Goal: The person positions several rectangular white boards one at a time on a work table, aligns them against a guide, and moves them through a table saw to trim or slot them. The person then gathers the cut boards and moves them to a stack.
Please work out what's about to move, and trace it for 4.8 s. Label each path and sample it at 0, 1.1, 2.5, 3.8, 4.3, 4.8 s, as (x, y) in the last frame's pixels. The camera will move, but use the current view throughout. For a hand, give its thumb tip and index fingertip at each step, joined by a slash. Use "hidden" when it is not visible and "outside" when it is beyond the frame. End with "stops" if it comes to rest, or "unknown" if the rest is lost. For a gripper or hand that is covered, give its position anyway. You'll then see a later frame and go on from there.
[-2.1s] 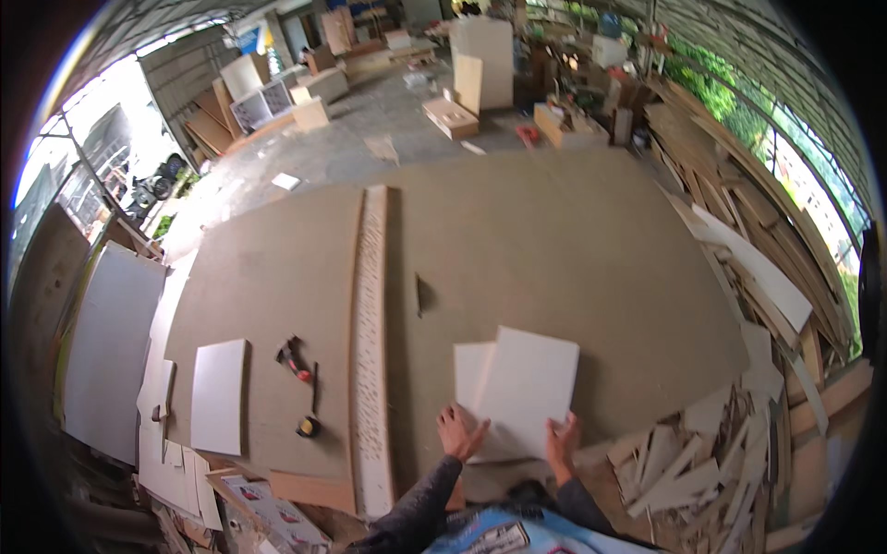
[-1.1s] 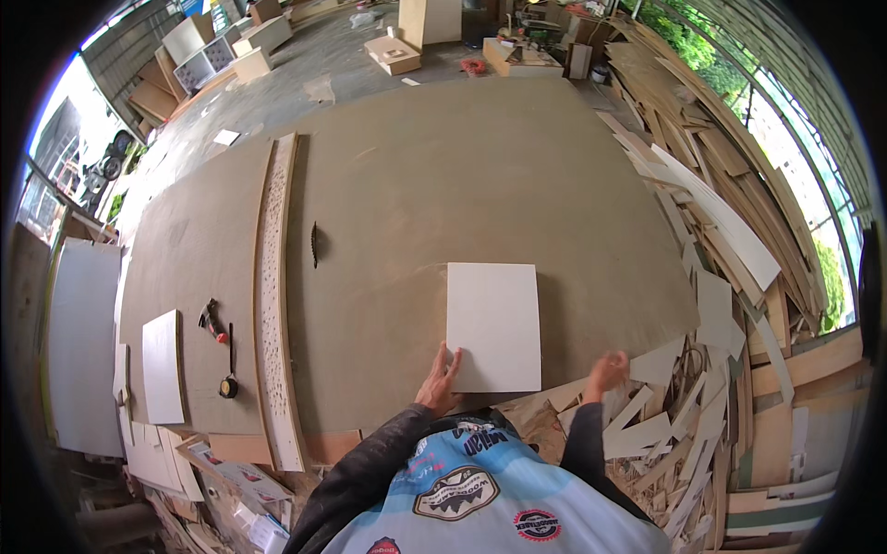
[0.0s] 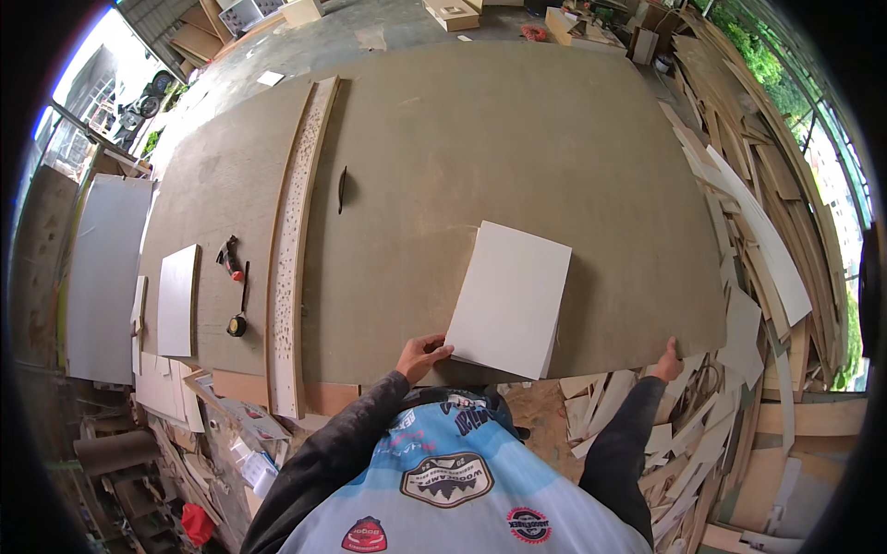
white rectangular board: (510, 299) (492, 301) (354, 307) (371, 312) (381, 308) (383, 310)
left hand: (449, 347)/(450, 336) (477, 417)/(495, 369) (329, 368)/(319, 367) (373, 382)/(343, 362) (329, 316)/(317, 297) (322, 336)/(321, 345)
right hand: (670, 339)/(676, 354) (514, 320)/(517, 305) (391, 308)/(397, 300) (357, 267)/(356, 260) (356, 271)/(353, 255) (360, 276)/(358, 262)

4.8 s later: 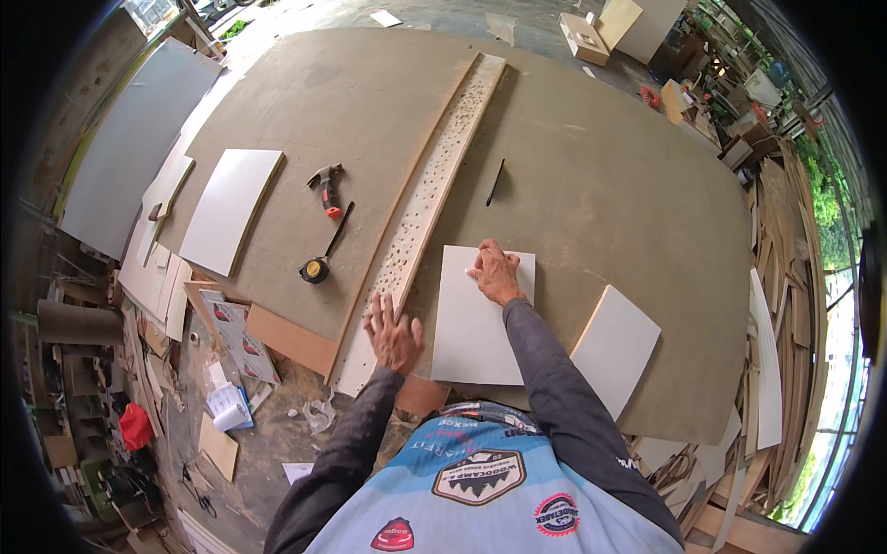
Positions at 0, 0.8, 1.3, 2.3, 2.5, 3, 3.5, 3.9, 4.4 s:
white rectangular board: (482, 316) (483, 315) (483, 315) (484, 314) (472, 309) (459, 287) (465, 269) (465, 265) (469, 253)
left hand: (416, 322)/(406, 328) (395, 361)/(399, 347) (446, 386)/(427, 353) (449, 281)/(442, 248) (432, 348)/(418, 320) (411, 367)/(407, 349) (416, 322)/(422, 288) (417, 319)/(421, 284) (419, 307)/(426, 272)
right hand: (471, 273)/(475, 258) (470, 317)/(480, 282) (493, 382)/(530, 337) (493, 384)/(517, 348) (480, 382)/(503, 347) (457, 360)/(482, 328) (468, 345)/(489, 314) (474, 338)/(490, 308) (477, 325)/(493, 296)

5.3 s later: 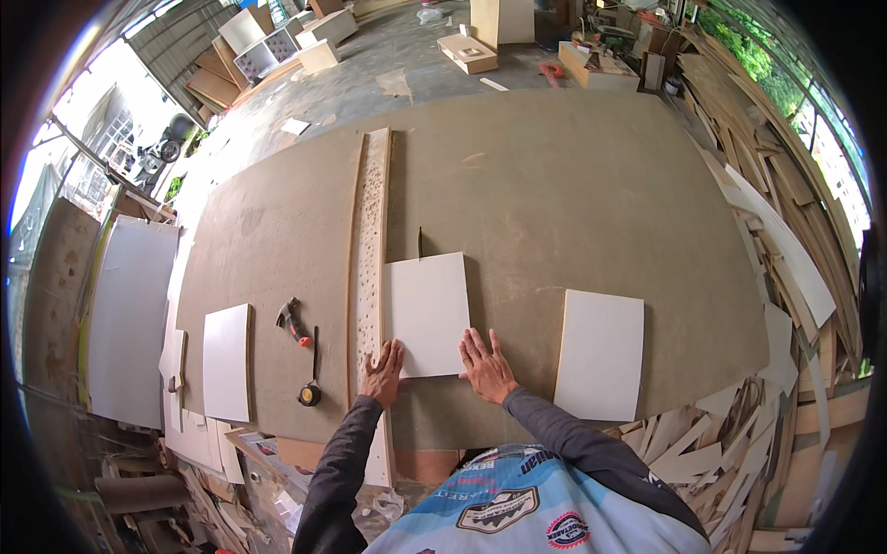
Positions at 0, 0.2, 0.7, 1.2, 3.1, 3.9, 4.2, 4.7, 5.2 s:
white rectangular board: (428, 316) (426, 312) (426, 304) (424, 297) (423, 249) (422, 237) (421, 233) stops
right hand: (461, 375)/(463, 342) (460, 372)/(462, 339) (459, 364)/(460, 330) (458, 354)/(459, 322) (457, 294)/(454, 270) (453, 283)/(452, 256) (451, 278)/(451, 251) (450, 275)/(451, 247) unknown

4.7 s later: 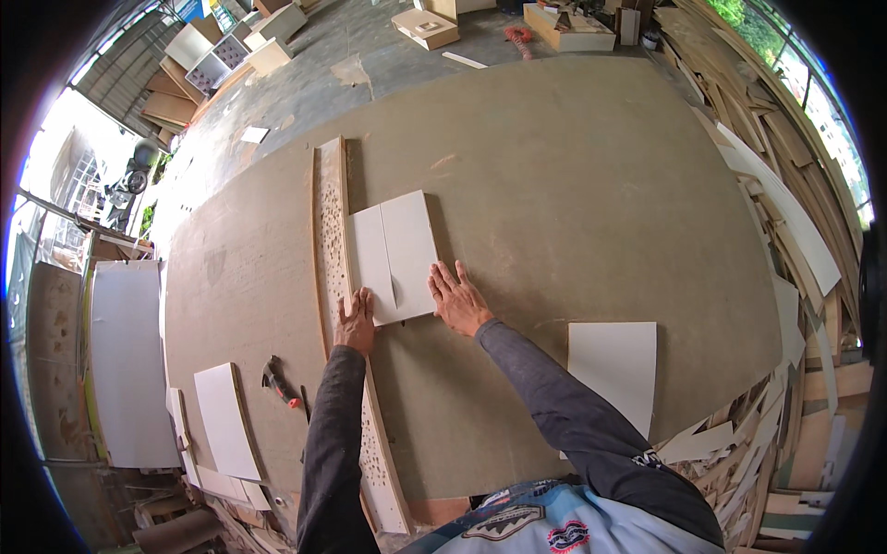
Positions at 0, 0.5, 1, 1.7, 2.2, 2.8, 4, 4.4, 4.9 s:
white rectangular board: (394, 258) (395, 251) (417, 233) (466, 257) (466, 256) (472, 304) (404, 395) (399, 381) (395, 372)
narrow white board piece: hidden hidden (371, 252) (368, 212) (351, 216) (273, 319) (282, 312) stops
left hand: (375, 326)/(367, 294) (376, 321)/(366, 287) (375, 313)/(366, 280) (392, 236)/(365, 238) (347, 217)/(335, 225) (316, 350)/(304, 349) (415, 467)/(409, 429) (405, 441)/(394, 395) (399, 437)/(387, 385)

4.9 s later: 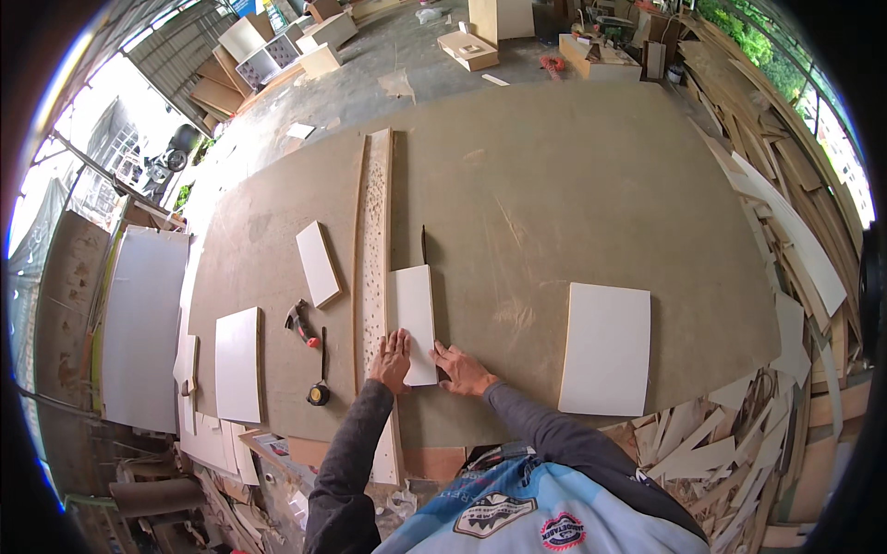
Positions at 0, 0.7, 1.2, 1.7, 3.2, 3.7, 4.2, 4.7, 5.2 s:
white rectangular board: (413, 324) (414, 311) (413, 299) (412, 287) (411, 253) (412, 240) (412, 228) (409, 221) (407, 208)
left hand: (407, 390)/(404, 336) (404, 379)/(403, 325) (402, 370)/(402, 316) (401, 360)/(400, 306) (398, 327)/(398, 275) (397, 313)/(398, 262) (397, 300)/(398, 249) (397, 291)/(398, 241) (394, 276)/(397, 228)
right hand: (442, 387)/(433, 351) (472, 346)/(476, 315) (516, 303)/(526, 280) stops

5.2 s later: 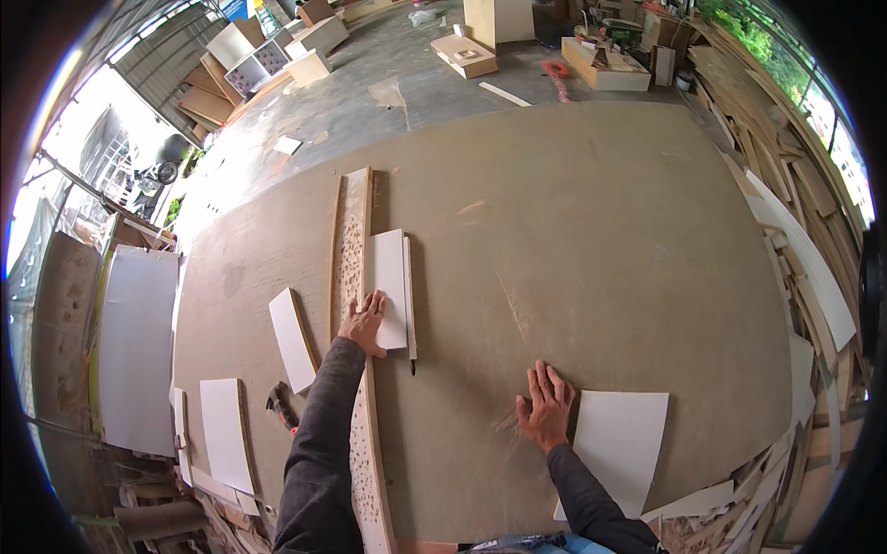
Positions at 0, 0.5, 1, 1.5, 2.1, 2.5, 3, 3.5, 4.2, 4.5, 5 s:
white rectangular board: (388, 288) (403, 228) (493, 261) (512, 266) (300, 289) (304, 338) (287, 341) stops
white rectangular board: (617, 453) (617, 453) (617, 453) (617, 453) (617, 453) (617, 453) (605, 457) (589, 477) (435, 495) (427, 479) (422, 464)
left hand: (379, 354)/(381, 297) (396, 287)/(402, 235) (524, 305)/(522, 289) (555, 294)/(494, 272) (321, 321)/(286, 306) (341, 382)/(304, 370) (545, 508)/(547, 492) (525, 518)/(522, 501) (409, 537)/(403, 532) (403, 522)/(395, 514) (423, 503)/(410, 479)
right hand: (521, 398)/(533, 371) (519, 403)/(535, 373) (520, 396)/(533, 369) (528, 391)/(538, 368) (528, 393)/(539, 367) (527, 390)/(540, 365) (644, 419)/(651, 410) (616, 477)/(611, 474) (484, 492)/(488, 478) (471, 490)/(479, 472) (461, 507)/(461, 478)

